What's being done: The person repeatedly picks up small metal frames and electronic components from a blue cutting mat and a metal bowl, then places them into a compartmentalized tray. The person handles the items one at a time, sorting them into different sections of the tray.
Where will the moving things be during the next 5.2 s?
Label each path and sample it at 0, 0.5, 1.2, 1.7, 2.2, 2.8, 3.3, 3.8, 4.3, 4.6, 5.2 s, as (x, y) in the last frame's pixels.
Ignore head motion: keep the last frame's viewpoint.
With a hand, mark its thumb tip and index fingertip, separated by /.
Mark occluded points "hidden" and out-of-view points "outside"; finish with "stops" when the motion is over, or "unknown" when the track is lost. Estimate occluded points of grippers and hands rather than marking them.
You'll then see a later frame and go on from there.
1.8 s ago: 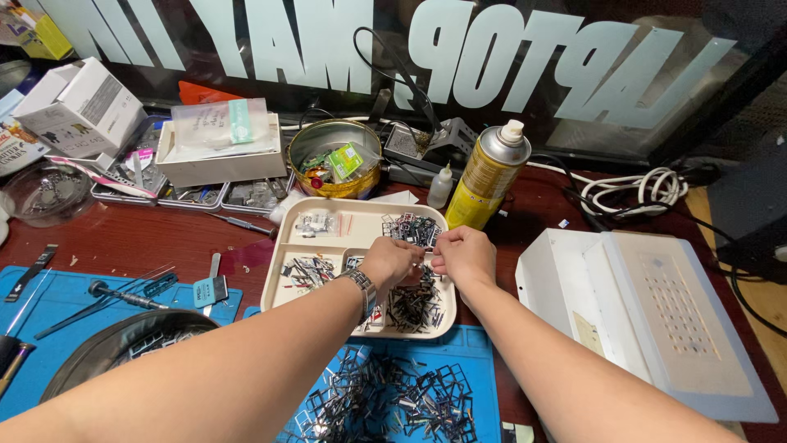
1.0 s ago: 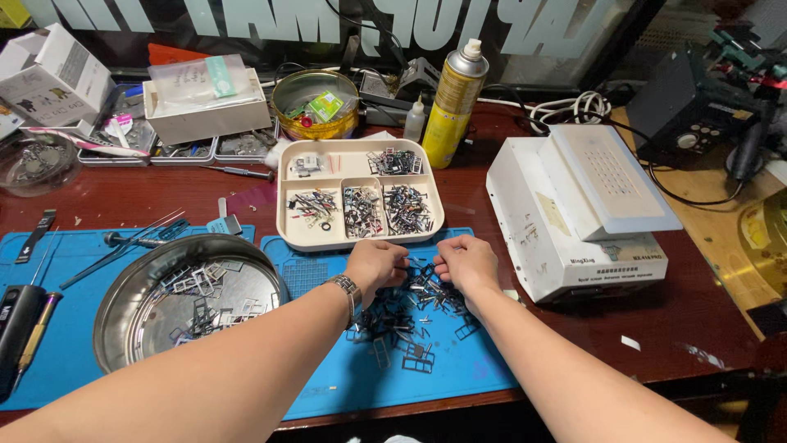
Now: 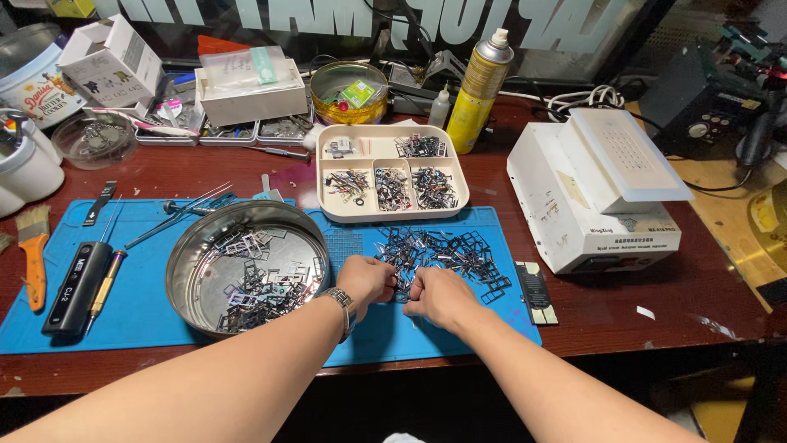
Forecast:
silver SIM card tray: (412, 315) (414, 315) (415, 314) (414, 275) (417, 209) (419, 197) (420, 172) (426, 169) hidden hidden hidden
left hand: (392, 266)/(394, 274) (394, 266)/(397, 272) (396, 269)/(400, 276) (414, 271)/(411, 272) (403, 206)/(406, 206) (409, 207)/(408, 205) (407, 186)/(411, 186) (415, 191)/(422, 193) (417, 211)/(424, 214) (419, 249)/(420, 256) (413, 277)/(418, 279)
right hand: (405, 314)/(419, 302) (417, 327)/(424, 301) (417, 328)/(426, 303) (417, 271)/(419, 263) (430, 209)/(422, 212) (420, 200)/(419, 197) (417, 185)/(417, 181) (434, 181)/(431, 178) (434, 197)/(430, 201) (456, 235)/(453, 242) (439, 276)/(448, 272)

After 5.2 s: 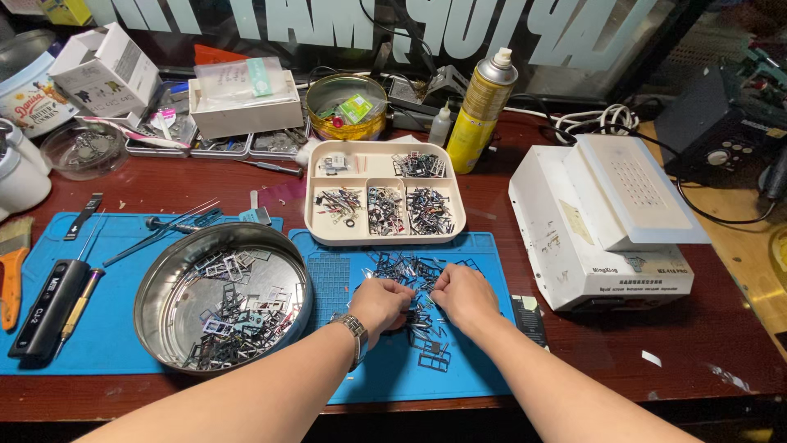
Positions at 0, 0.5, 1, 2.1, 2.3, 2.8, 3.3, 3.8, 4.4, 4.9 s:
bunch of tiny metal phone buttons: (429, 293) (424, 283) (430, 271) (421, 233) (419, 223) (406, 219) (404, 217) (409, 230) (412, 220) (389, 217)
left hand: (408, 298)/(413, 299) (422, 272)/(424, 276) (416, 260)/(418, 260) (406, 228)/(409, 231) (401, 218)/(405, 220) (396, 220)/(400, 215) (395, 214)/(400, 210) (400, 219)/(404, 219) (396, 218)/(401, 221) (380, 219)/(385, 217)
right hand: (435, 297)/(444, 294) (428, 281)/(428, 286) (439, 273)/(437, 275) (433, 229)/(432, 233) (430, 227)/(429, 225) (415, 225)/(412, 219) (413, 216)/(409, 213) (414, 220)/(407, 216) (423, 215)/(419, 216) (398, 210)/(395, 218)

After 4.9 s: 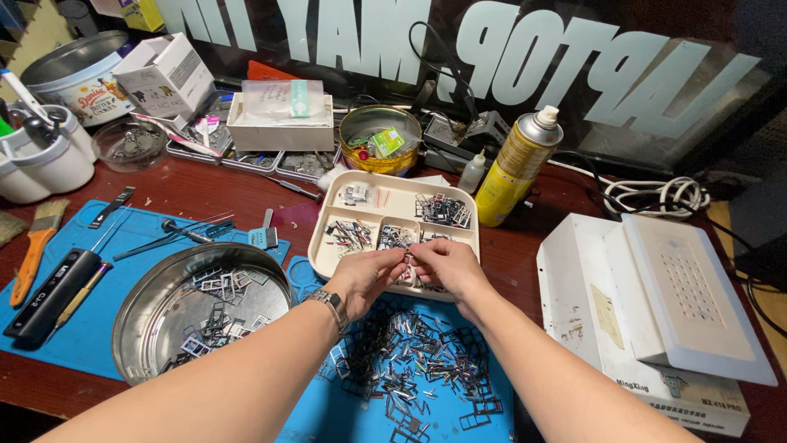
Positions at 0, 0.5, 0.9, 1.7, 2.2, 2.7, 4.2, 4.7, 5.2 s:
bunch of tiny metal phone buttons: (407, 252) (377, 247) hidden hidden hidden hidden hidden hidden hidden
small dark phone component: hidden hidden hidden hidden (413, 358) (408, 360) (434, 303) (432, 296) (436, 289)
left hand: (397, 253)/(403, 251) (355, 252)/(358, 249) (363, 257)/(367, 259) (395, 314)/(397, 311) (405, 354)/(408, 350) (402, 345)/(404, 342) (423, 297)/(427, 299) (427, 296)/(429, 295) (431, 293)/(431, 290)
right hand: (416, 248)/(412, 255) (379, 250)/(389, 249) (385, 240)/(389, 243) (426, 302)/(423, 306) (418, 371)/(434, 353) (413, 368)/(429, 356) (448, 303)/(441, 310) (435, 307)/(436, 304) (438, 297)/(437, 295)

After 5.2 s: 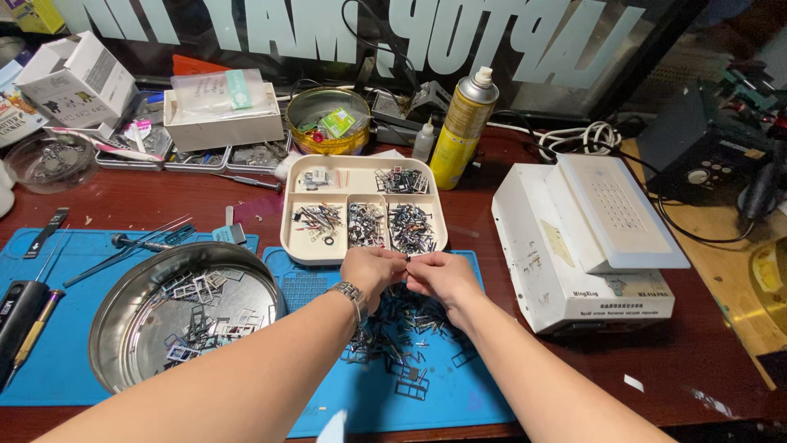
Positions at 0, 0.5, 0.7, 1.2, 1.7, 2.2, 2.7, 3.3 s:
small dark phone component: (407, 260) (408, 239) (409, 236) hidden hidden hidden hidden hidden
small bluish metal component: hidden hidden hidden hidden (435, 316) (420, 290) (405, 247) (407, 221)
left hand: (403, 264)/(402, 262) (386, 244)/(395, 244) (395, 246)/(394, 250) (427, 298)/(425, 302) (427, 315)/(430, 309) (421, 281)/(419, 289) (397, 241)/(394, 237) (401, 224)/(405, 223)
right hand: (411, 266)/(409, 265) (411, 240)/(409, 246) (413, 236)/(419, 248) (455, 299)/(456, 299) (439, 320)/(453, 318) (424, 293)/(430, 298) (412, 250)/(413, 253) (408, 217)/(408, 212)

